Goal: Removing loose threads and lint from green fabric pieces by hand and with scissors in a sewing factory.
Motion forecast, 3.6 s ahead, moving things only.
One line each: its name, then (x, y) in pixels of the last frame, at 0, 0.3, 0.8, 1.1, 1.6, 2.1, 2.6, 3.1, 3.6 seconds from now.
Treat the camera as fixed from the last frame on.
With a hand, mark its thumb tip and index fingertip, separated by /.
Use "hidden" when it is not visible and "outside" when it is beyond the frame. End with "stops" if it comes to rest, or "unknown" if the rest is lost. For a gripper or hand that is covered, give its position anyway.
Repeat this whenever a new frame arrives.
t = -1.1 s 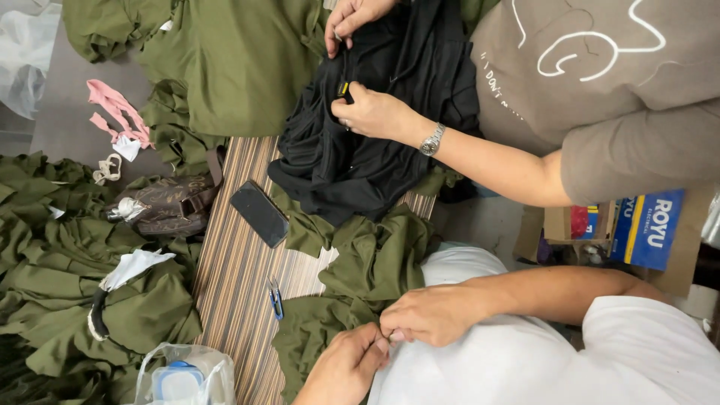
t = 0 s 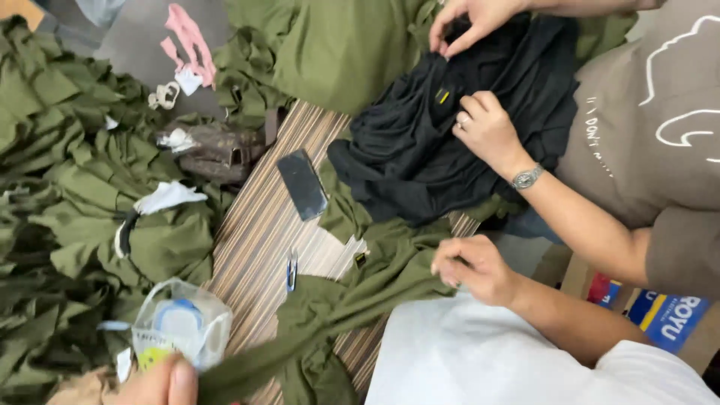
olive green fabric piece: (354, 295) (342, 288) (369, 264) (362, 275) (363, 268) (326, 319) (350, 308) (360, 302) (451, 360)
small blue thread snips: (291, 271) (291, 271) (291, 271) (292, 271) (245, 303) (280, 303) (335, 327) (348, 314) (367, 305)
left hand: (190, 366)/(186, 372) (164, 308)/(174, 317) (229, 242)/(225, 237) (297, 272)/(281, 271) (266, 287)/(248, 289) (306, 268)/(312, 260) (364, 293)/(363, 291) (368, 280)/(364, 280) (363, 282)/(356, 284)
right hand: (444, 261)/(437, 271) (446, 222)/(439, 218) (446, 204)/(437, 204) (399, 254)/(392, 250) (325, 238)/(333, 235) (362, 299)/(351, 260) (383, 277)/(380, 247) (387, 279)/(385, 263) (508, 371)/(509, 357)

